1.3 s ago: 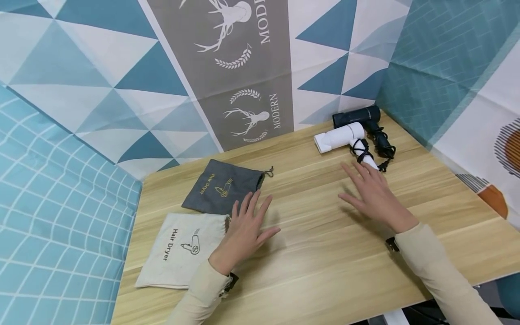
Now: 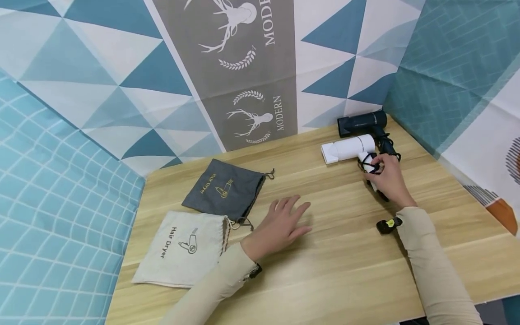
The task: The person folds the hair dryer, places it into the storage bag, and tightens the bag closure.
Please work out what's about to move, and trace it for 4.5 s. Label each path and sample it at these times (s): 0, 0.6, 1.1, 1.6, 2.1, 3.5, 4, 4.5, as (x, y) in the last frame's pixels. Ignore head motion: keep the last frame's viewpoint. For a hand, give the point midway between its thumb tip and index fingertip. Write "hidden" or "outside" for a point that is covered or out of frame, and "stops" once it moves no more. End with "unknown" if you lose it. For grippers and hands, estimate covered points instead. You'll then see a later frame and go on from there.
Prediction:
white hair dryer: (358, 150) (357, 149) (351, 153) (352, 152) (355, 150) (337, 159) (325, 165) (313, 175)
left hand: (305, 216) (323, 192) (331, 168) (336, 141) (342, 148) (329, 148) (325, 162) (310, 167)
right hand: (366, 169) (364, 169) (361, 171) (362, 171) (363, 172) (354, 172) (343, 177) (333, 185)

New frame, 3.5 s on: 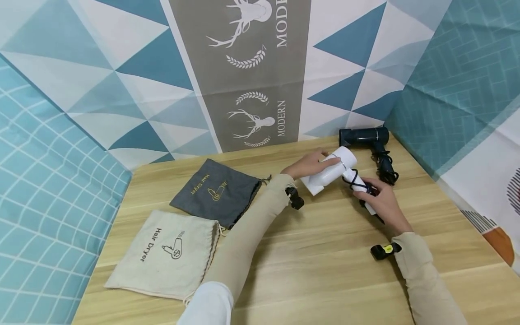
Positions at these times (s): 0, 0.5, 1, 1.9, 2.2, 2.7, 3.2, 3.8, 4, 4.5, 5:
white hair dryer: (339, 170) (326, 175) (314, 185) (290, 203) (291, 208) (280, 217) (275, 221) (275, 220) (276, 224) (265, 233) (242, 240)
left hand: (332, 158) (328, 172) (312, 176) (286, 194) (287, 198) (274, 207) (269, 209) (268, 208) (268, 213) (256, 219) (233, 229)
right hand: (356, 185) (344, 189) (335, 196) (314, 209) (311, 213) (298, 225) (292, 226) (294, 224) (295, 228) (286, 233) (264, 236)

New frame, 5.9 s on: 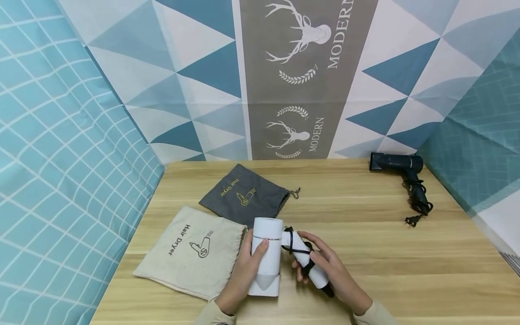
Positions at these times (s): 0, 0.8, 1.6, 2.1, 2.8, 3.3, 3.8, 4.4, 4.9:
white hair dryer: (276, 249) (273, 252) (274, 253) (272, 260) (265, 252) (271, 246) (283, 231) (283, 231) (269, 249)
left hand: (262, 236) (261, 235) (260, 239) (257, 242) (249, 231) (235, 233) (229, 260) (218, 235) (215, 227)
right hand: (300, 245) (301, 256) (299, 261) (293, 257) (283, 271) (288, 267) (296, 253) (295, 251) (284, 267)

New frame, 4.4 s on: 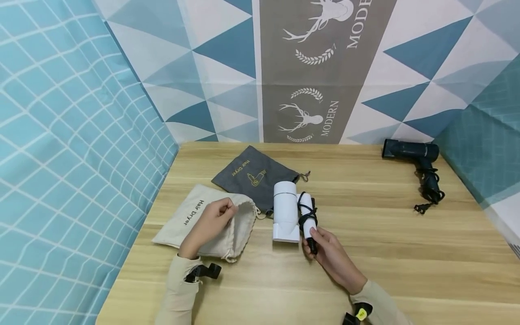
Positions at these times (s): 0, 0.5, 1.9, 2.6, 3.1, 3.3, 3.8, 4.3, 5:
white hair dryer: (292, 213) (278, 229) (249, 257) (264, 238) (265, 241) (264, 243) (250, 246) (253, 237) (255, 239)
beige drawstring bag: (208, 221) (205, 218) (197, 221) (208, 221) (209, 221) (209, 221) (207, 219) (218, 208) (213, 218)
left hand: (230, 214) (227, 206) (233, 212) (235, 219) (243, 225) (242, 221) (240, 218) (242, 219) (247, 227)
right hand: (303, 233) (292, 246) (261, 252) (282, 234) (285, 241) (285, 249) (270, 246) (270, 240) (264, 232)

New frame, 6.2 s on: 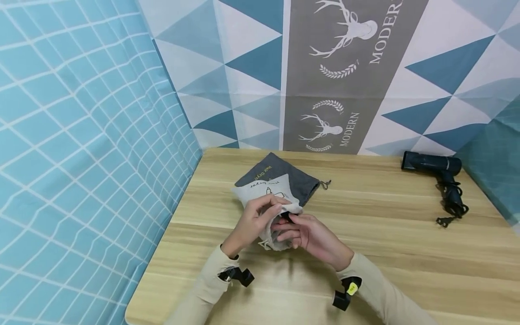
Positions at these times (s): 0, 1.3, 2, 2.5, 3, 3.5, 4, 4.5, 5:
beige drawstring bag: (266, 204) (297, 214) (303, 220) (306, 222) (302, 231) (303, 229) (306, 226) (313, 223) (312, 229)
left hand: (275, 212) (307, 228) (315, 238) (317, 260) (265, 250) (262, 259) (261, 252) (258, 252) (239, 275)
right hand: (280, 220) (312, 239) (332, 260) (325, 270) (338, 280) (343, 276) (363, 256) (409, 258) (437, 260)

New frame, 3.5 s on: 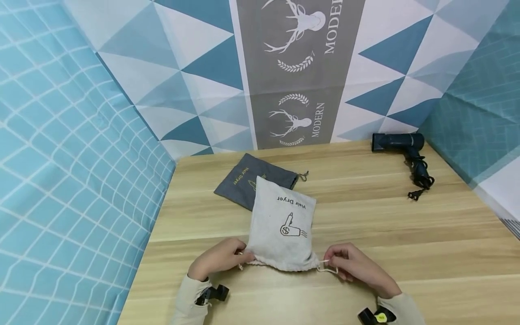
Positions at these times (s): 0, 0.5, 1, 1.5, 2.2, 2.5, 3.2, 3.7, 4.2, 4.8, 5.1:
beige drawstring bag: (282, 226) (284, 222) (290, 218) (290, 224) (291, 234) (295, 236) stops
dark teal hair dryer: (410, 149) (410, 149) (410, 149) (410, 149) (410, 149) (410, 149) (410, 149) (410, 149) (413, 150) (411, 163) (412, 166)
left hand: (242, 263) (240, 256) (236, 256) (219, 284) (225, 288) (228, 257) (268, 225) (274, 200) (325, 178) (361, 157) (380, 152)
right hand: (324, 266) (340, 244) (383, 239) (408, 236) (394, 246) (394, 239) (390, 239) (411, 195) (423, 165) (428, 183) (432, 188)

